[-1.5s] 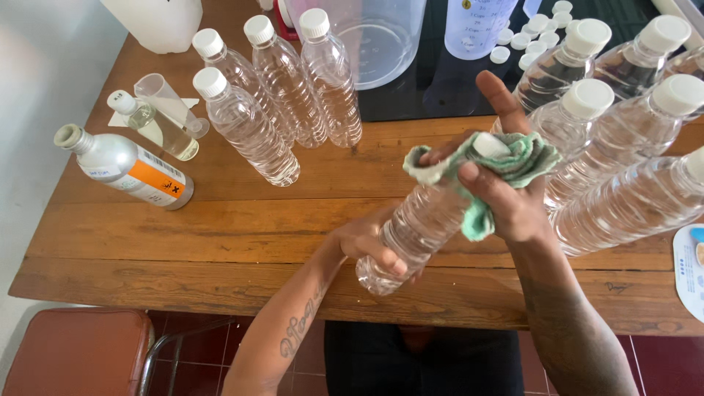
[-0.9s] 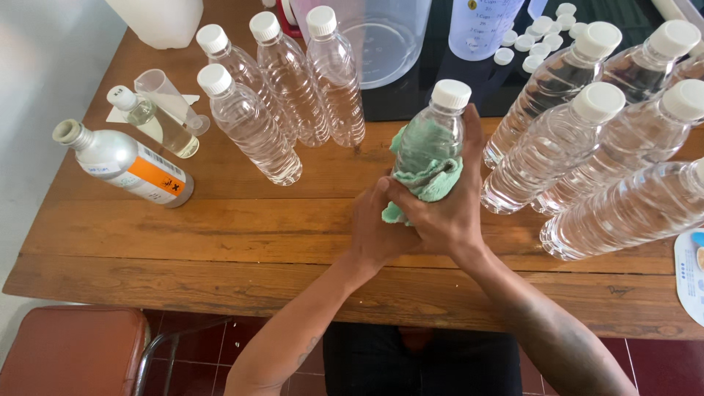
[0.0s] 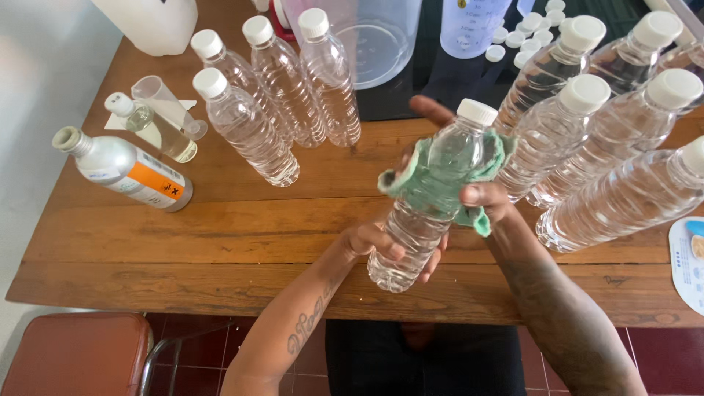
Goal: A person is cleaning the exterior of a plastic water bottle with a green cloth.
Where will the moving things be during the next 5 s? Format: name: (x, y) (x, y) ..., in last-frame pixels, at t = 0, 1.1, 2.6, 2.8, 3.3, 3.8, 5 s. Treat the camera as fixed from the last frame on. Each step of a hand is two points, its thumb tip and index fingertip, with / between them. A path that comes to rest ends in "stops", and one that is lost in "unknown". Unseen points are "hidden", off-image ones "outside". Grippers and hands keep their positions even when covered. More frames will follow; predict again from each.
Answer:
clear plastic water bottle with white cap: (431, 198) (428, 170) (376, 164) (361, 174) (347, 174) (349, 175) (356, 187)
green cloth: (451, 179) (436, 181) (423, 195) (418, 196) (409, 200) (414, 209) (427, 178)
left hand: (400, 256)/(447, 246) (433, 214)/(432, 178) (396, 156)/(383, 122) (382, 170)/(350, 118) (372, 173)/(335, 134) (350, 172)/(353, 126) (397, 196)/(350, 149)
right hand: (469, 198)/(417, 96) (400, 192)/(464, 95) (396, 190)/(393, 182) (424, 159)/(398, 177) (413, 147)/(388, 174) (410, 178)/(399, 137) (415, 155)/(409, 188)

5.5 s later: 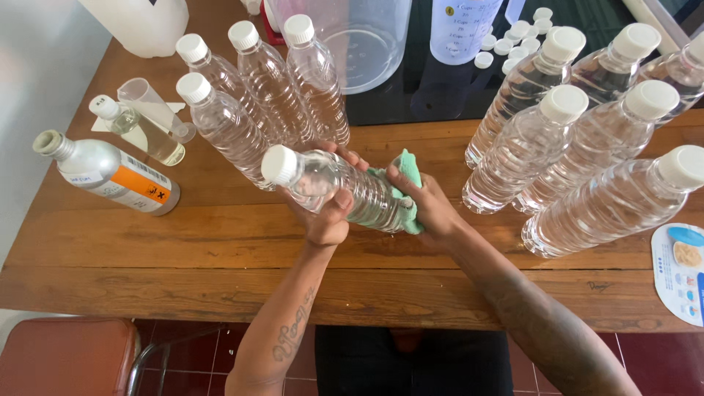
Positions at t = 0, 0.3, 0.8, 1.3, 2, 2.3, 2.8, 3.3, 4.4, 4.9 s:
clear plastic water bottle with white cap: (339, 191) (354, 199) (328, 180) (339, 184) (340, 195) (340, 182) (371, 185) (392, 199) (404, 224) (404, 185)
green cloth: (405, 192) (402, 199) (391, 194) (374, 227) (393, 231) (380, 222) (390, 224) (403, 216) (474, 192) (413, 189)
left hand: (352, 202)/(330, 152) (392, 213)/(359, 163) (348, 183)/(316, 143) (352, 181)/(340, 145) (327, 187)/(341, 147) (363, 172)/(343, 145) (403, 206)/(395, 150) (407, 202)/(382, 111) (369, 272)/(383, 257) (397, 248)/(411, 207)
right hand: (381, 165)/(378, 185) (383, 155)/(380, 191) (389, 179)/(383, 183) (357, 241)/(391, 142) (383, 268)/(353, 200) (365, 240)/(384, 144) (361, 243)/(405, 125) (374, 236)/(408, 118) (443, 202)/(476, 101) (364, 208)/(389, 167)

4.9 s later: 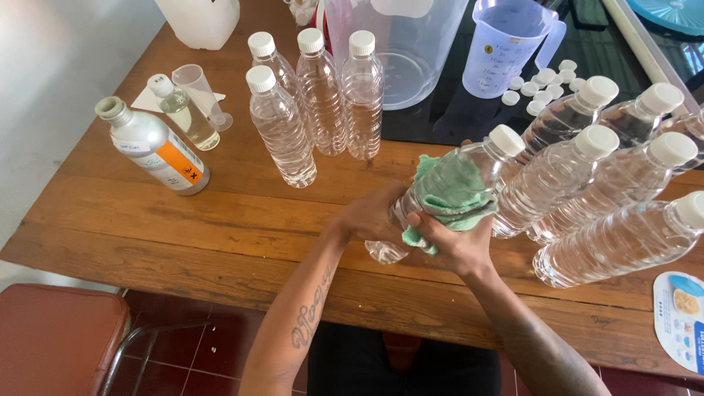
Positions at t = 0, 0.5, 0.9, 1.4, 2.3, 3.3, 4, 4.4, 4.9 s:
clear plastic water bottle with white cap: (442, 196) (434, 224) (443, 195) (445, 221) (451, 197) (453, 174) (423, 208) (423, 210) (443, 190)
green cloth: (451, 200) (513, 198) (446, 202) (475, 208) (481, 187) (447, 185) (475, 187) (469, 192) (458, 197)
left hand: (429, 252)/(445, 218) (397, 265)/(398, 253) (429, 251)/(440, 202) (412, 251)/(450, 250) (437, 255)/(432, 210) (437, 223)/(421, 182) (379, 253)/(409, 219) (394, 259)/(413, 230) (423, 258)/(437, 213)
right hand: (403, 211)/(429, 178) (443, 207)/(484, 143) (403, 210)/(430, 177) (463, 230)/(468, 133) (453, 189)/(509, 137) (400, 190)/(450, 154) (455, 174)/(486, 123) (458, 196)/(478, 135) (417, 196)/(451, 147)

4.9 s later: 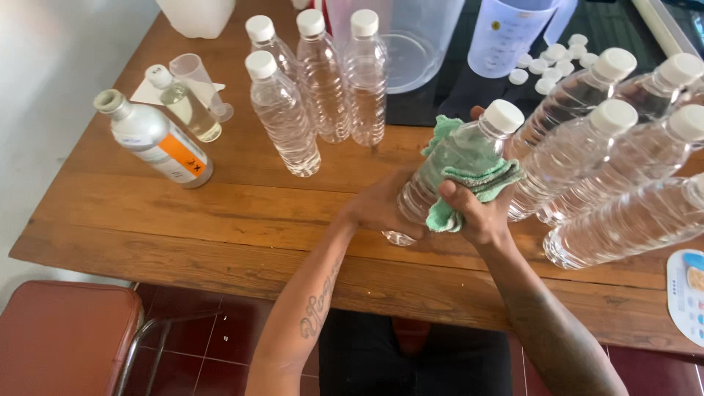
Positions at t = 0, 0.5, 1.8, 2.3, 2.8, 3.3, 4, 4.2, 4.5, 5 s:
clear plastic water bottle with white cap: (451, 173) (449, 172) (459, 174) (443, 212) (434, 201) (438, 175) (457, 207) (454, 202) (454, 189) (450, 177)
green cloth: (468, 178) (459, 175) (480, 168) (505, 192) (491, 181) (442, 179) (505, 174) (497, 170) (480, 167) (458, 179)
left hand: (432, 242)/(445, 196) (434, 235)/(441, 198) (441, 224)/(439, 184) (382, 264)/(404, 258) (397, 254)/(405, 239) (427, 236)/(440, 198) (413, 259)/(449, 245) (415, 259)/(445, 241) (436, 255)/(450, 233) (436, 250)/(453, 205)
right hand: (426, 180)/(459, 127) (414, 184)/(454, 131) (463, 172)/(517, 120) (515, 192)/(504, 105) (461, 169)/(491, 156) (406, 199)/(426, 152) (494, 195)/(516, 101) (476, 192)/(514, 104) (460, 189)/(502, 117) (424, 195)/(446, 151)

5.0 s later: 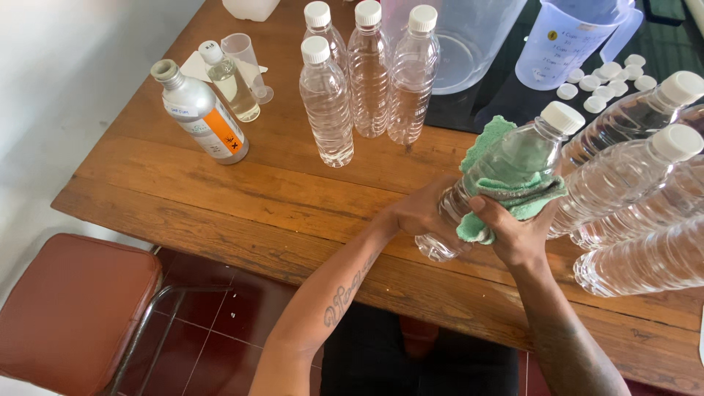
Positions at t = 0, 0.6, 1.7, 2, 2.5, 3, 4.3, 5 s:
clear plastic water bottle with white cap: (497, 183) (498, 183) (501, 182) (502, 183) (502, 183) (500, 183) (502, 185) (484, 161)
green cloth: (506, 185) (505, 184) (510, 183) (511, 184) (510, 184) (511, 183) (511, 180) (487, 165)
left hand: (472, 254)/(496, 211) (483, 254)/(502, 219) (480, 252)/(499, 218) (480, 252)/(496, 220) (480, 253)/(492, 219) (475, 253)/(493, 218) (473, 248)/(479, 228) (469, 212)/(471, 163)
right hand: (467, 197)/(497, 155) (466, 201)/(495, 164) (469, 196)/(505, 155) (471, 197)/(497, 163) (473, 195)/(499, 163) (476, 197)/(497, 167) (488, 192)/(511, 159) (442, 172)/(473, 156)

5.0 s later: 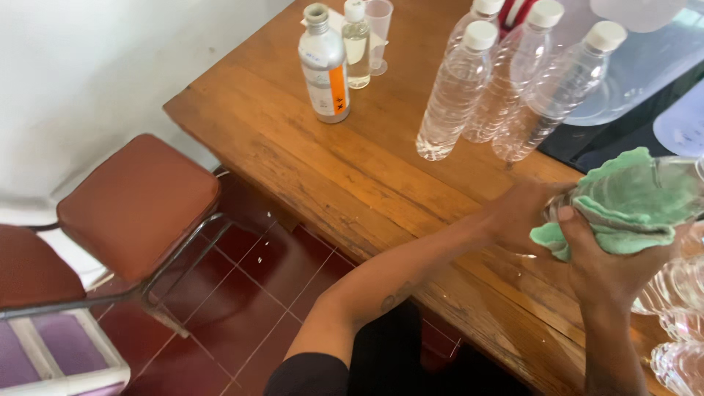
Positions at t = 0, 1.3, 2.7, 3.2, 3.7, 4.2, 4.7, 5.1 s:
clear plastic water bottle with white cap: (616, 204) (612, 202) (609, 197) (604, 221) (631, 228) (630, 199) (638, 200) (645, 215)
green cloth: (621, 209) (612, 205) (604, 203) (661, 213) (686, 214) (618, 213) (627, 219) (653, 224)
left hand: (572, 250)/(593, 201) (563, 259)/(570, 233) (555, 238)/(569, 204) (545, 266)/(558, 247) (576, 287)/(589, 259) (583, 255)/(580, 217) (597, 258)/(602, 217) (603, 276)/(607, 254)
right hand: (563, 200)/(606, 194) (557, 201)/(680, 167) (549, 193)/(590, 187) (632, 214)/(659, 203) (643, 244)/(662, 228) (570, 208)/outside (583, 207)/outside (611, 217)/outside

